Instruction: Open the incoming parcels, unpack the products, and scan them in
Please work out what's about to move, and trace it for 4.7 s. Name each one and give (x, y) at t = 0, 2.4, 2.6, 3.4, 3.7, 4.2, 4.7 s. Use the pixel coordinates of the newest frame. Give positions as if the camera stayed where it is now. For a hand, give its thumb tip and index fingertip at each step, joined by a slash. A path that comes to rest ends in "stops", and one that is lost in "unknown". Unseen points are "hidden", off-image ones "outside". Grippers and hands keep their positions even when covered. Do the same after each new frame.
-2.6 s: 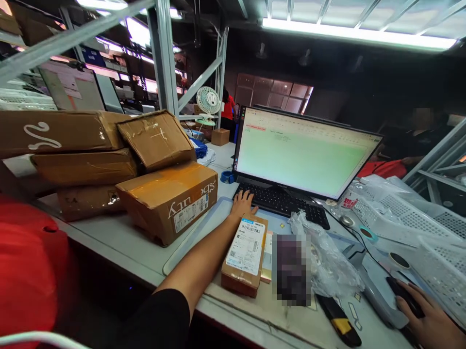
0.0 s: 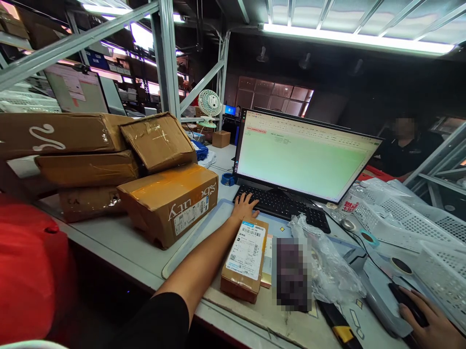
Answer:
small brown cardboard parcel with label: (245, 258) (245, 254) (244, 254) (240, 248) (228, 243) (232, 245) (234, 244)
left hand: (257, 211)/(258, 201) (237, 284)/(233, 243) (234, 283)/(235, 245) (228, 268)/(230, 246) (199, 249)/(204, 236) (225, 261)/(215, 235) (228, 263)/(212, 234)

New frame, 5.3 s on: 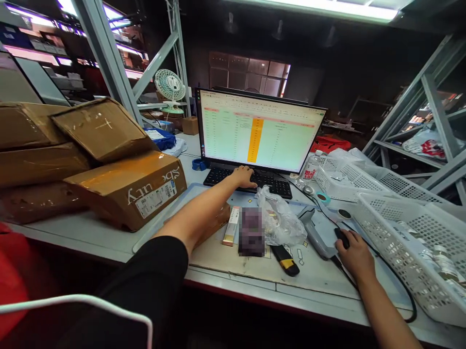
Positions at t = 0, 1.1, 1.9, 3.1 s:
left hand: (257, 186)/(253, 174) (267, 197)/(265, 180) (268, 189)/(268, 180) (252, 240)/(253, 217)

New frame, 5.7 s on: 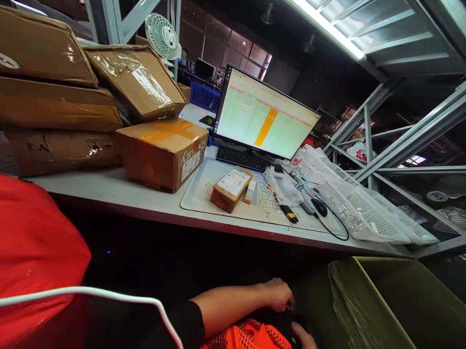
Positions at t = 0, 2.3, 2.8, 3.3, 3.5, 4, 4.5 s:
left hand: (297, 319)/(298, 309) (258, 288)/(260, 293) (256, 286)/(257, 290) (283, 320)/(290, 302) (272, 232)/(272, 218) (209, 179)/(205, 186) (231, 187)/(226, 180)

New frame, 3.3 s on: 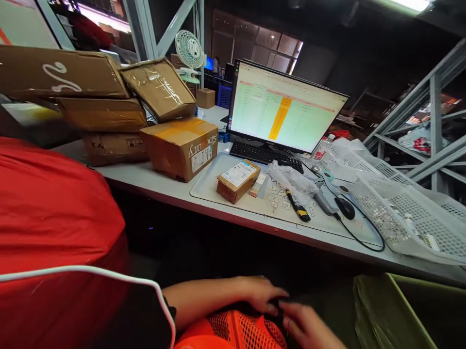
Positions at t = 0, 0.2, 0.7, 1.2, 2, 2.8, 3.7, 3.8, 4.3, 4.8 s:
small brown cardboard parcel with label: (238, 180) (238, 180) (238, 184) (236, 183) (237, 185) (235, 182) (231, 181) (228, 180) (210, 179) (244, 185)
white paper slip with QR code: hidden hidden hidden hidden hidden hidden hidden hidden (252, 213) (243, 202)
left hand: (279, 320)/(292, 305) (265, 225)/(268, 211) (214, 170)/(213, 178) (233, 179)/(230, 172) (234, 180)/(223, 182) (224, 183)/(224, 186) (224, 203)/(204, 179) (220, 201)/(198, 179) (206, 205)/(183, 186) (240, 205)/(234, 189)
right hand: (282, 318)/(277, 309) (296, 226)/(288, 217) (260, 193)/(262, 185) (251, 181)/(246, 173) (254, 187)/(251, 186) (252, 164)/(253, 169) (252, 168)/(253, 169) (253, 169)/(254, 172) (259, 226)/(250, 216) (252, 178)/(248, 175)

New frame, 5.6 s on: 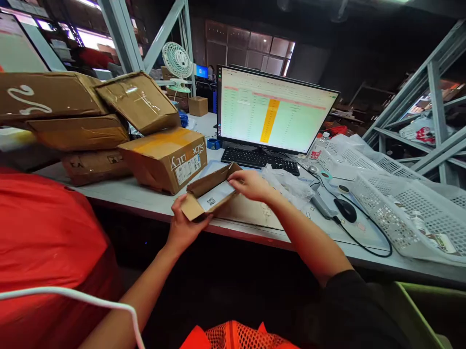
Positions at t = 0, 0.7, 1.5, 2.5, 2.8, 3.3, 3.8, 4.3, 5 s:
small brown cardboard parcel with label: (212, 191) (222, 186) (232, 189) (228, 195) stops
crumpled clear plastic wrap: (290, 186) (275, 170) (236, 179) (233, 184) (228, 190) (224, 190) (226, 187) (227, 188) (229, 183)
slim white and gold product box: (268, 193) (268, 193) hidden (239, 166) (229, 186) (228, 196) (226, 195) (227, 198) (227, 194)
white paper slip with QR code: (216, 196) (223, 188) hidden hidden hidden hidden hidden hidden hidden
left hand: (211, 215)/(186, 194) (212, 206)/(192, 179) (217, 192)/(223, 185) (225, 198)/(233, 188) (222, 198)/(222, 193) (216, 193)/(221, 194) (215, 189)/(216, 191) (212, 199)/(220, 197) (218, 188)/(220, 189)
right hand: (234, 181)/(230, 182) (285, 180)/(286, 166) (220, 199)/(233, 204) (248, 183)/(243, 171) (245, 191)/(238, 191) (245, 194)/(240, 196) (239, 195)/(239, 193) (238, 192)/(241, 190) (236, 195)/(239, 198)

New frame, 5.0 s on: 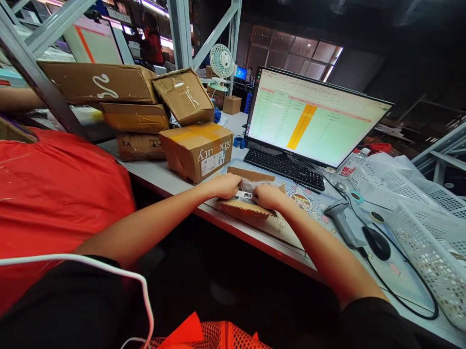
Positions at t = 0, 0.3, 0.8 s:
crumpled clear plastic wrap: (249, 185) (243, 191) (242, 196)
right hand: (253, 198)/(255, 201) (251, 190)/(249, 193) (258, 206)/(251, 211)

